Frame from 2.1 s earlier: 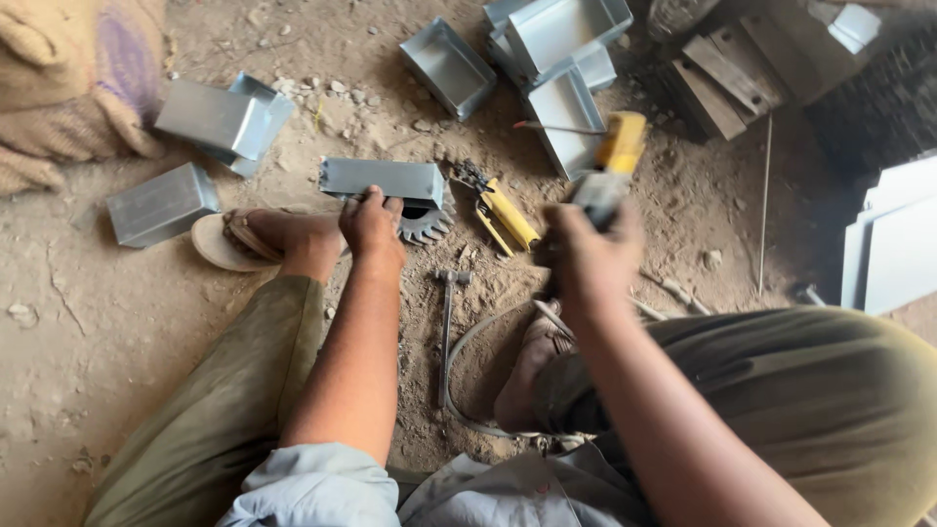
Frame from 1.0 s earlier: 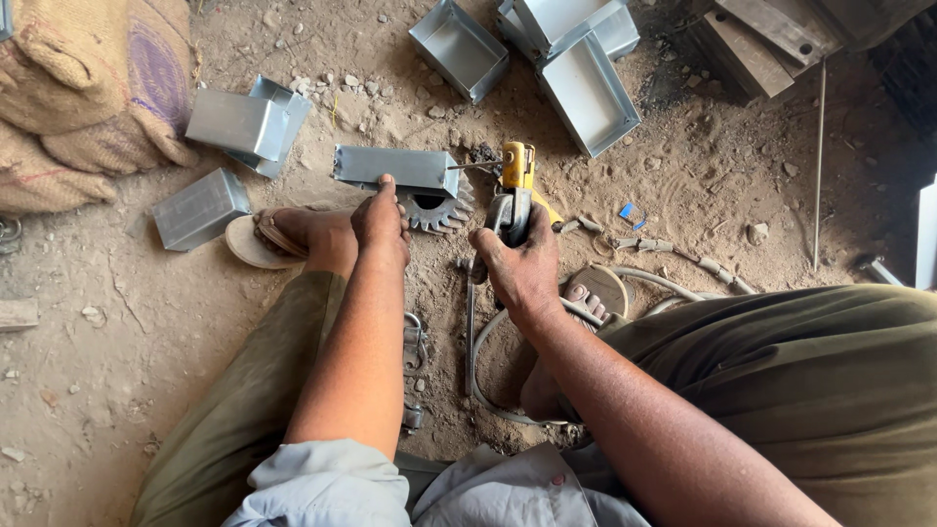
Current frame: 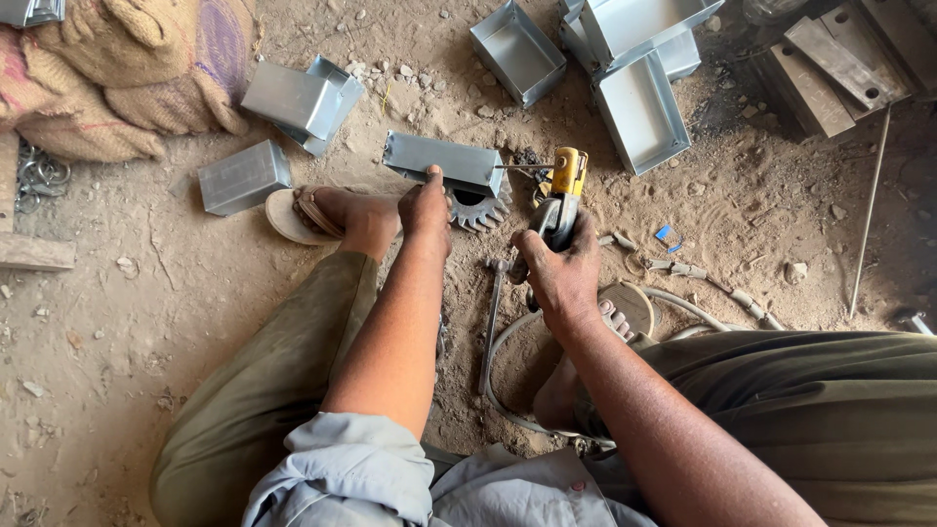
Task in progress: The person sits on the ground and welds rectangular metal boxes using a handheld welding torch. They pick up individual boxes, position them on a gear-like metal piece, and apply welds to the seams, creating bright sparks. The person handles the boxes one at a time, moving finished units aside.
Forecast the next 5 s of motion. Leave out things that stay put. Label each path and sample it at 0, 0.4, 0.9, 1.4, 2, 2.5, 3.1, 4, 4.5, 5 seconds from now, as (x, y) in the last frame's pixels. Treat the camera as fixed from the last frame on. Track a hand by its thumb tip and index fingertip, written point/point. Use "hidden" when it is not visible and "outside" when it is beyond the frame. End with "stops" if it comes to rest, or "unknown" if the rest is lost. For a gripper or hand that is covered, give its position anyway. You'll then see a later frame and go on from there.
yellow and black welding electrode holder: (559, 208) (557, 211) (569, 205) (564, 196) (564, 198) (641, 187) (822, 288) (830, 255) (805, 251) (775, 246)
rectangular sheet-metal box: (444, 162) (444, 165) (439, 161) (446, 161) (437, 159) (451, 168) (475, 48) (523, 48) stops
rectangular sheet-metal box: (244, 177) (244, 177) (244, 177) (244, 177) (244, 177) (244, 177) (244, 177) (244, 177) (245, 207) (236, 156)
left hand: (434, 164)/(441, 191) (435, 165)/(443, 191) (435, 163)/(442, 189) (438, 163)/(444, 191) (435, 165)/(447, 188) (443, 174)/(452, 191) (478, 82)/(473, 71) (332, 167)/(321, 128) (231, 213)/(218, 172) (272, 193)/(206, 155)
right hand: (524, 237)/(552, 214) (522, 238)/(547, 209) (529, 235)/(555, 219) (525, 228)/(559, 202) (528, 231)/(555, 196) (583, 205)/(617, 184) (766, 310)/(798, 274) (771, 297)/(795, 265) unknown

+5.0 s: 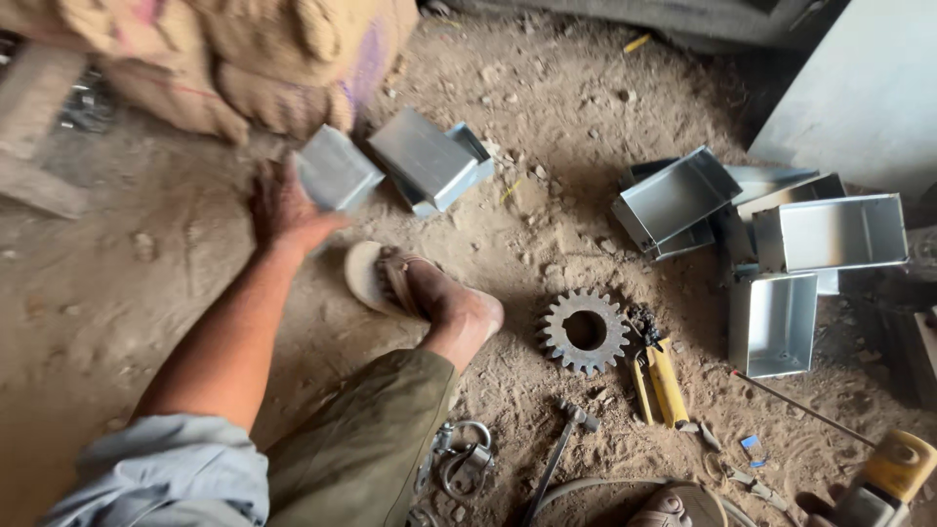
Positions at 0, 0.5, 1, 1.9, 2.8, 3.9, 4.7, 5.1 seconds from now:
yellow and black welding electrode holder: (894, 514) (890, 506) (900, 526) (759, 453) (736, 445) (763, 456) (719, 448) (709, 439)
rectangular sheet-metal box: (337, 170) (547, 293) (617, 310) (612, 316) stops
left hand: (348, 219)/(303, 155) (528, 298)/(547, 288) (629, 360)/(617, 293) (610, 359)/(582, 287) (607, 364)/(572, 284) (610, 361)/(587, 294) (611, 367)/(579, 287) (606, 360)/(585, 290)

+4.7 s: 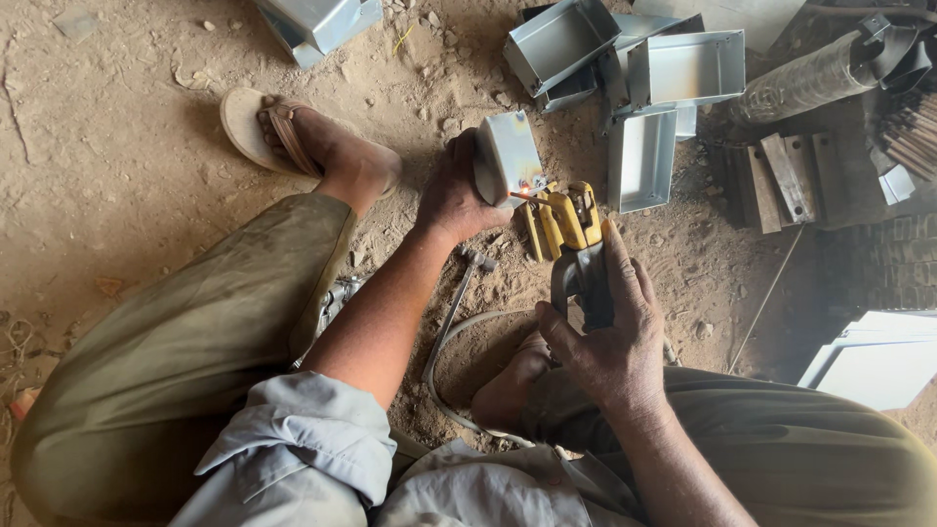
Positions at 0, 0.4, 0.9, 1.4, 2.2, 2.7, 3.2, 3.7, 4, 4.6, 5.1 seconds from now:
yellow and black welding electrode holder: (584, 256) (578, 252) (645, 259) (671, 253) (616, 210) (603, 209) (605, 210) (617, 209) (599, 217) (596, 216) (641, 211)
rectangular sheet-metal box: (508, 157) (503, 160) (506, 163) (481, 151) (488, 145) (483, 146) (481, 144) (487, 148) (483, 147) (478, 144) (485, 153)
left hand: (511, 214)/(480, 132) (508, 209)/(486, 135) (508, 201)/(501, 159) (492, 199)/(482, 115) (483, 179)/(495, 124) (479, 178)/(491, 124) (471, 183)/(490, 128) (480, 176)/(496, 128) (475, 179)/(493, 127) (469, 179)/(492, 124) (473, 157)/(498, 125)
right hand: (543, 310)/(613, 223) (544, 316)/(579, 263) (575, 302)/(670, 223) (608, 286)/(712, 222) (578, 241)/(641, 197) (563, 246)/(632, 196) (560, 250)/(629, 199) (572, 243)/(637, 197) (558, 253)/(624, 204) (555, 255)/(624, 203) (595, 247)/(669, 202)

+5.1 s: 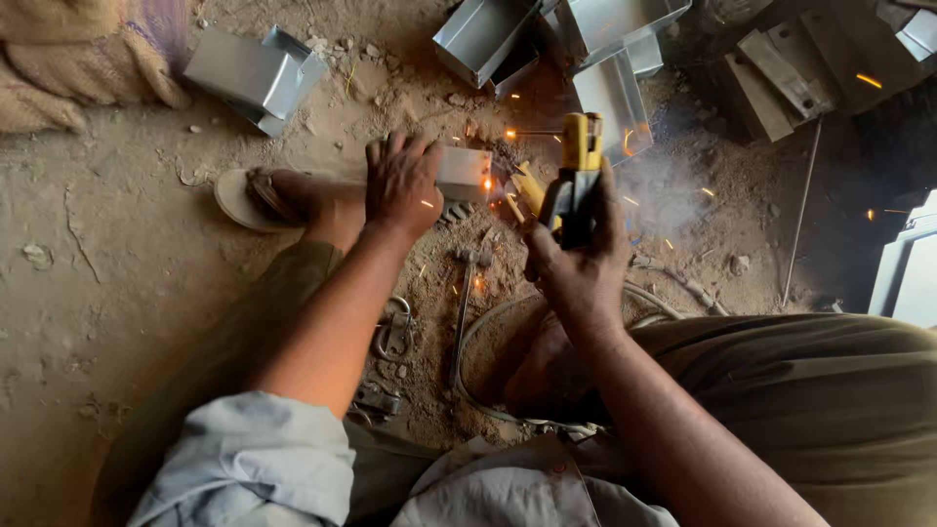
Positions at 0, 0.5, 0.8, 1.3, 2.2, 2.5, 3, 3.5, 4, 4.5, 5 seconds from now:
yellow and black welding electrode holder: (577, 181) (584, 178) (558, 192) (541, 193) (558, 182) (548, 187) (546, 185) (550, 181) (596, 168) stops
rectangular sheet-metal box: (436, 171) (430, 168) (424, 165) (424, 165) (426, 165) (426, 164) (428, 163) (428, 161) (431, 149) (413, 144) (414, 162)
left hand: (426, 179)/(438, 140) (427, 145)/(420, 132) (421, 149)/(417, 147) (419, 149)/(416, 149) (423, 149)/(418, 143) (422, 149)/(416, 148) (424, 148)/(421, 154) (424, 144)/(422, 146) (402, 142)/(410, 142) (391, 160)/(390, 168) (384, 177)/(395, 182)
right hand: (543, 232)/(605, 162) (545, 226)/(609, 163) (529, 239)/(588, 172) (514, 242)/(567, 172) (520, 227)/(581, 161) (515, 231)/(569, 160) (513, 231)/(567, 160) (520, 224)/(583, 154) (545, 203)/(613, 148) stops

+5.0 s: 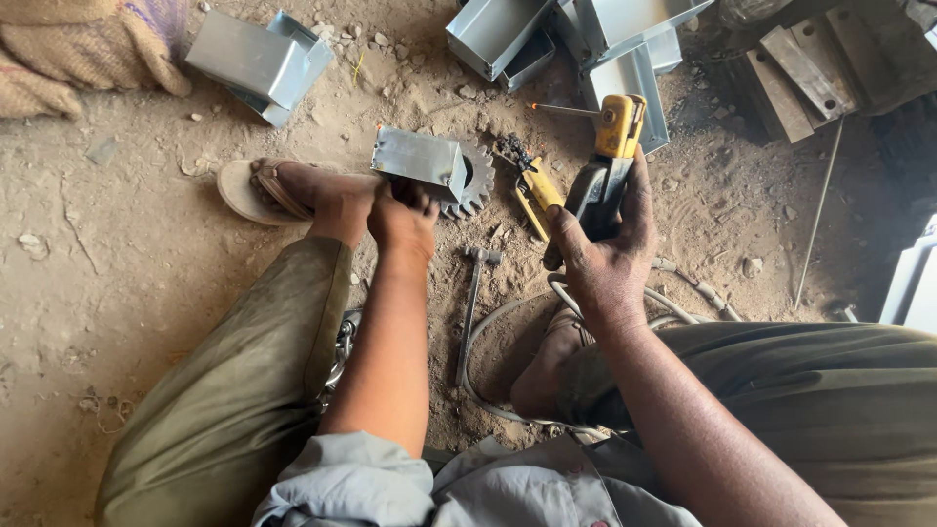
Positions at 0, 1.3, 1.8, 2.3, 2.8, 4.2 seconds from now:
yellow and black welding electrode holder: (609, 168) (555, 181) (544, 184) (547, 185) (570, 180) (564, 180)
rectangular sheet-metal box: (419, 162) (454, 141) (453, 142) (454, 142) (455, 141) hidden
left hand: (388, 177)/(399, 182) (484, 186)/(431, 138) (483, 186)/(431, 138) (483, 182)/(434, 138) (483, 183)/(447, 140) (483, 172)/(441, 143)
right hand: (558, 215)/(631, 150) (516, 234)/(581, 151) (510, 239)/(570, 154) (515, 243)/(567, 158) (522, 236)/(591, 158) (521, 232)/(577, 155)

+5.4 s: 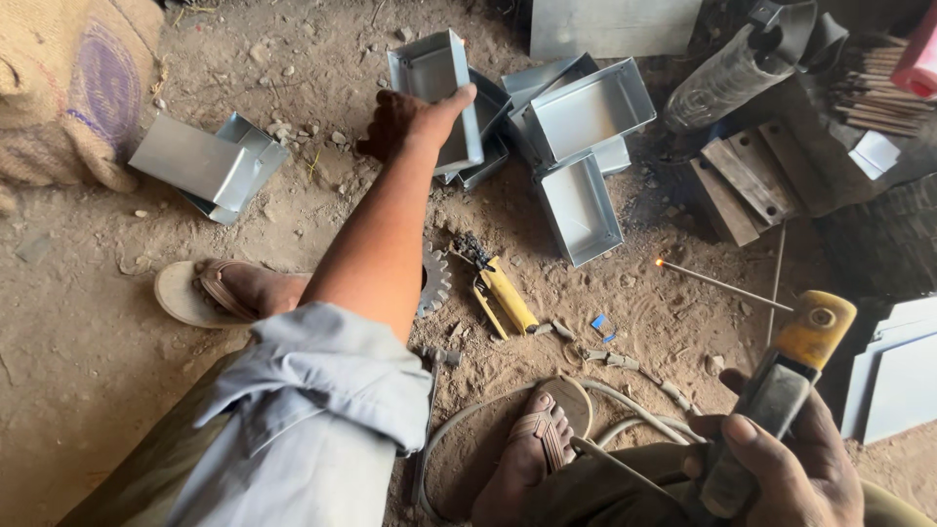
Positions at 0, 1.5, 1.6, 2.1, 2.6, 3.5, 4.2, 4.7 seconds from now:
yellow and black welding electrode holder: (773, 392) (503, 347) (514, 345) (511, 359) (524, 379) (511, 387) stops
rectangular sheet-metal box: (436, 100) (465, 122) stops
left hand: (466, 96)/(401, 109) (378, 473)/(369, 424) (380, 458)/(369, 413) (384, 465)/(373, 432) (384, 478)/(377, 417) (375, 477)/(374, 427) (375, 483)/(373, 431) (373, 487)/(375, 431)
right hand: (737, 422)/(754, 379) (534, 419)/(518, 344) (550, 416)/(521, 341) (554, 428)/(506, 347) (575, 456)/(529, 387) (558, 468)/(511, 377) stops

